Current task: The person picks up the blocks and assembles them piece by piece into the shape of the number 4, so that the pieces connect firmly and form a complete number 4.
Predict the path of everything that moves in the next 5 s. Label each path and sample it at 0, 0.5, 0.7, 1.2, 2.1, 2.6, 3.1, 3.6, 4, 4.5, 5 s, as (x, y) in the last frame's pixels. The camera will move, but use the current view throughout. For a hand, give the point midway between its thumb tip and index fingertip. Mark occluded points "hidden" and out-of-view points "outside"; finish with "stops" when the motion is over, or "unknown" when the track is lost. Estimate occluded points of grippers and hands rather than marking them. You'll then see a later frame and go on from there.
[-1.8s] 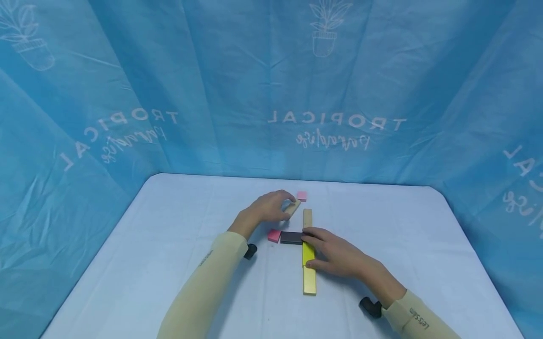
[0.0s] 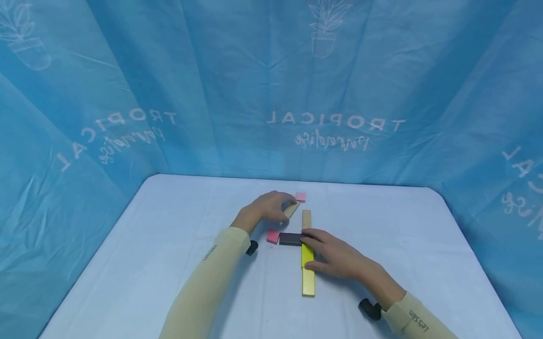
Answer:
plain wooden rectangular block: (290, 211) (288, 212) (285, 212) (282, 215) (280, 219) stops

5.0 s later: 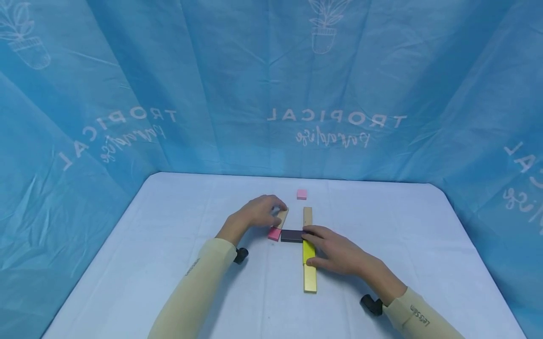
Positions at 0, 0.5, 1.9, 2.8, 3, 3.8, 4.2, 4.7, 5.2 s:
left hand: (277, 215) (278, 217) (278, 212) (282, 203) (283, 202) (286, 197) (289, 196) (292, 195) (295, 193)

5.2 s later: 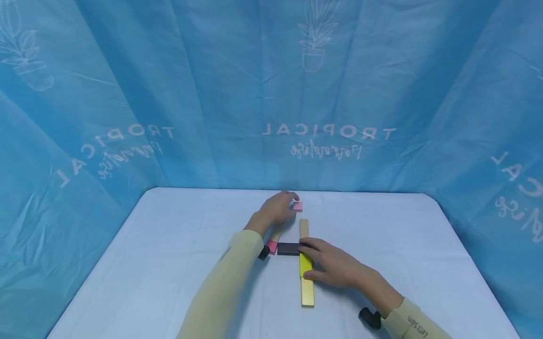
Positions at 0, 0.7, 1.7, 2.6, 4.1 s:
small light pink square block: (298, 206) (298, 206) (288, 209) (285, 213) (284, 215)
left hand: (291, 206) (293, 205) (284, 208) (281, 212) (279, 213)

